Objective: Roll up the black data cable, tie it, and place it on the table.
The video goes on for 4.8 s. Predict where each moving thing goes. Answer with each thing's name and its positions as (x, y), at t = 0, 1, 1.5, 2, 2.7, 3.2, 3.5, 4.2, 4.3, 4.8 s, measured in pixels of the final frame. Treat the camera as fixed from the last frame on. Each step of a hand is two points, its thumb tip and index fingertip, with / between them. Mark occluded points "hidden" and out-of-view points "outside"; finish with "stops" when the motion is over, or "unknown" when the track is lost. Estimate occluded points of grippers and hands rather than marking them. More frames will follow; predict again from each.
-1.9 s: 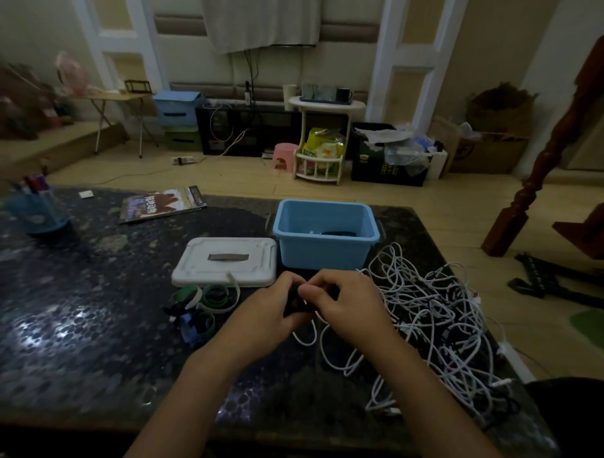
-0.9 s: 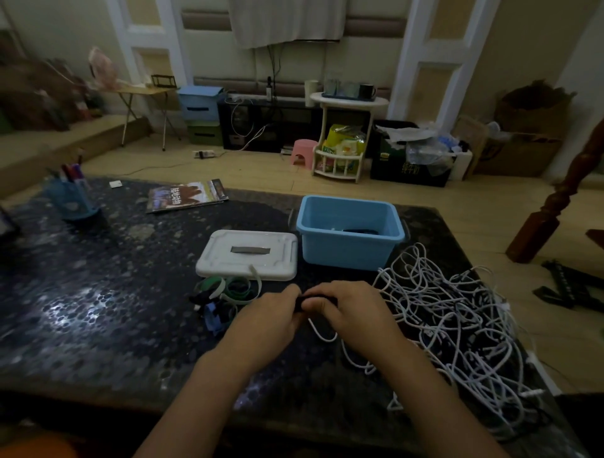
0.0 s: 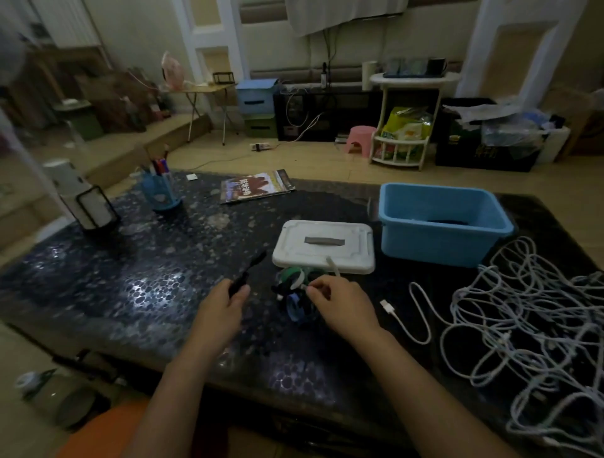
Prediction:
black data cable: (239, 281) (277, 269) (370, 270) (474, 276) (439, 268) (472, 279) (474, 273) (503, 321) (503, 322) (495, 321)
black cable tie: (304, 287) (299, 280) (394, 274) (487, 288) (471, 277) (473, 286) (466, 286) (495, 314) (496, 314) (481, 308)
left hand: (246, 284)/(245, 296) (288, 268)/(296, 280) (391, 264)/(399, 273) (483, 290)/(495, 282) (452, 274)/(457, 271) (486, 284)/(479, 291) (462, 259)/(473, 287) (503, 317)/(505, 316) (496, 316)/(502, 318) (474, 315)/(467, 304)
right hand: (309, 286)/(309, 289) (314, 286)/(302, 280) (405, 267)/(399, 267) (487, 299)/(486, 296) (505, 287)/(495, 289) (476, 291)/(476, 285) (471, 293)/(481, 286) (521, 297)/(480, 296) (538, 278)/(480, 299) (485, 307)/(487, 277)

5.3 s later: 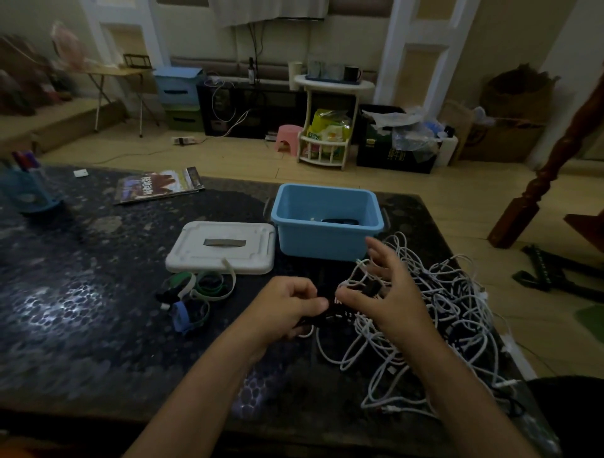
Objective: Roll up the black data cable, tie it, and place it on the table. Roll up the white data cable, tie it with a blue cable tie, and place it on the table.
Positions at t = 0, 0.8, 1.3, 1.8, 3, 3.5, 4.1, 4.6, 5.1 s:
black data cable: (332, 313) (315, 307) (313, 305) (320, 303) (322, 317) (311, 302) (285, 266) (286, 268) (280, 275)
black cable tie: (331, 306) (309, 297) (315, 298) (321, 297) (321, 314) (313, 302) hidden hidden hidden
white data cable: (318, 340) (318, 340) (318, 340) (318, 340) (318, 340) (318, 340) (318, 340) (318, 340) (306, 328)
left hand: (326, 303)/(313, 309) (311, 282)/(304, 299) (316, 282)/(316, 302) (321, 286)/(323, 298) (330, 323)/(319, 312) (307, 310)/(303, 309) (284, 269)/(273, 268) (286, 272)/(279, 261) (273, 326)/(281, 312)
right hand: (340, 290)/(358, 242) (309, 313)/(308, 297) (311, 305)/(312, 295) (318, 296)/(325, 294) (322, 308)/(314, 310) (335, 267)/(327, 294) (338, 288)/(334, 293) (316, 305)/(315, 302) (306, 309)/(304, 305)

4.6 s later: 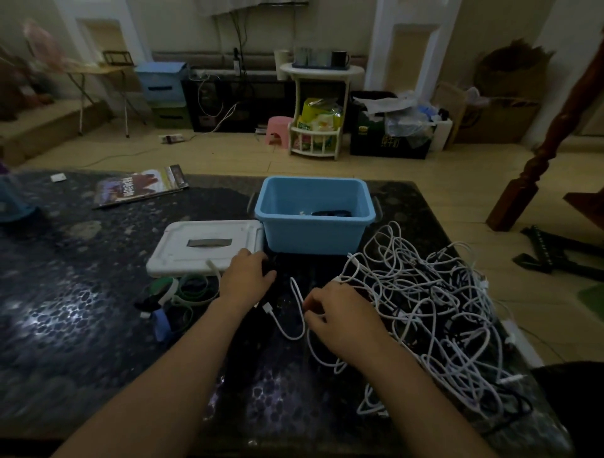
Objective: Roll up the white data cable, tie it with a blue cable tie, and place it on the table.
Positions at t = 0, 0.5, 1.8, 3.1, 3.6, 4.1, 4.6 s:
white data cable: (304, 319) (288, 337) (205, 292) (114, 316) (171, 293) (128, 267) (128, 316)
left hand: (274, 271)/(267, 259) (262, 329)/(270, 314) (220, 266)/(245, 295) (271, 315)/(255, 283) (262, 273)/(267, 319) (226, 253)/(253, 272) (214, 247)/(238, 284)
right hand: (304, 306)/(304, 302) (294, 311)/(293, 306) (276, 303)/(275, 310) (243, 291)/(246, 317) (274, 268)/(283, 290) (272, 274)/(266, 286) (254, 317)/(271, 335)

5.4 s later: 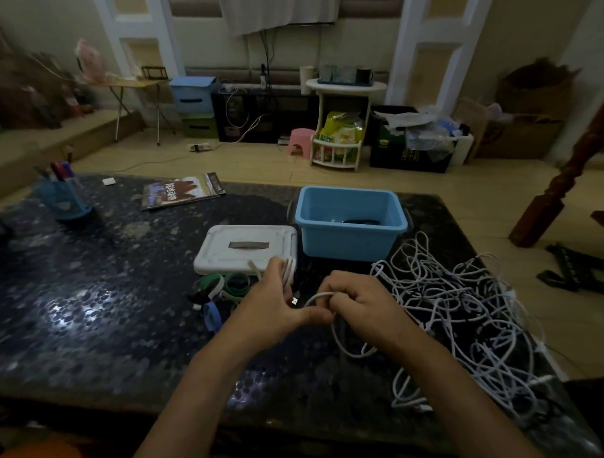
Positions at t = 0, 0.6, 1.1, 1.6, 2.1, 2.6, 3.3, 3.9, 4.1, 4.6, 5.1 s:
white data cable: (291, 283) (307, 284) (306, 282) (303, 279) (301, 275) (305, 276) (278, 287) (282, 282) (303, 285) (301, 279) (301, 280)
left hand: (335, 314)/(297, 284) (315, 279)/(314, 303) (313, 277)/(308, 303) (311, 273)/(314, 299) (304, 273)/(313, 295) (319, 263)/(314, 299) (259, 236)/(286, 271) (313, 267)/(289, 277) (338, 323)/(303, 292) (311, 268)/(309, 291) (318, 272)/(310, 295)
right hand: (327, 297)/(320, 311) (325, 293)/(330, 294) (334, 274)/(332, 282) (337, 272)/(325, 275) (334, 281)/(327, 287) (321, 291)/(323, 308) (329, 318)/(328, 325) (340, 272)/(342, 292) (332, 279)/(340, 297) (340, 287)/(346, 307) (339, 292)/(345, 311)

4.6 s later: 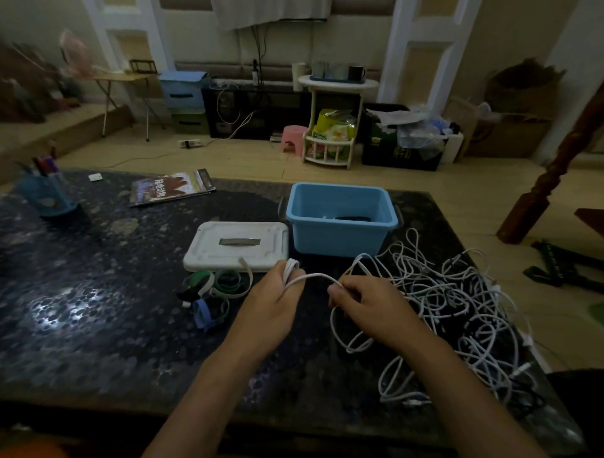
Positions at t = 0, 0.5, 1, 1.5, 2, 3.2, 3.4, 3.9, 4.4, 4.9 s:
white data cable: (292, 275) (291, 276) (284, 275) (266, 269) (287, 270) (274, 279) (300, 284) (296, 278) (289, 277) (282, 271)
left hand: (301, 264)/(299, 287) (309, 268)/(300, 291) (299, 268)/(301, 285) (269, 262)/(283, 271) (293, 258)/(313, 272) (314, 267)/(286, 277) (345, 325)/(305, 291) (308, 281)/(309, 285) (301, 272)/(308, 288) (295, 252)/(318, 273)
right hand: (331, 283)/(336, 302) (329, 288)/(335, 307) (331, 291)/(339, 311) (323, 280)/(314, 276) (301, 303)/(295, 304) (313, 286)/(309, 290) (322, 274)/(318, 277) (322, 269)/(321, 273) (329, 273)/(325, 293) (333, 294)/(340, 311)

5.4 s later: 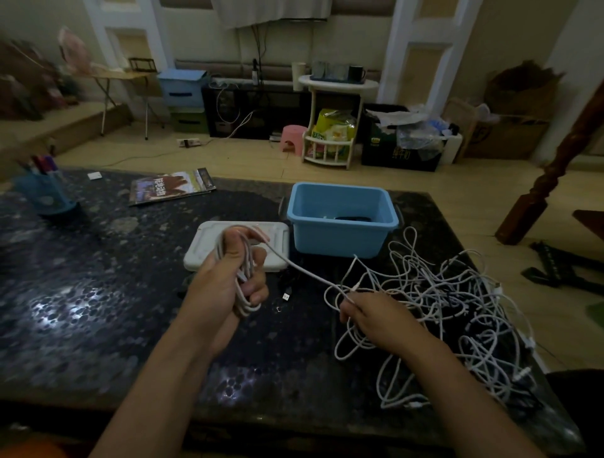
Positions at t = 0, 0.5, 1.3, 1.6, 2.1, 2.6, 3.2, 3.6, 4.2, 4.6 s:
white data cable: (242, 270) (247, 277) (299, 285) (301, 281) (255, 278) (291, 283) (271, 283) (275, 274) (294, 277) (266, 284)
left hand: (237, 230)/(264, 241) (242, 228)/(261, 251) (307, 297)/(296, 291) (313, 285)/(314, 300) (264, 255)/(277, 263) (300, 255)/(320, 269) (277, 241)/(288, 255) (313, 270)/(282, 270) (303, 283)/(305, 293) (283, 279)/(284, 285)
right hand: (343, 303)/(345, 320) (328, 316)/(328, 315) (322, 281)/(321, 281) (332, 270)/(332, 282) (335, 310)/(334, 292) (298, 305)/(302, 317) (323, 307)/(322, 312) (317, 286)/(323, 297) (331, 294)/(349, 314) (321, 312)/(321, 284)

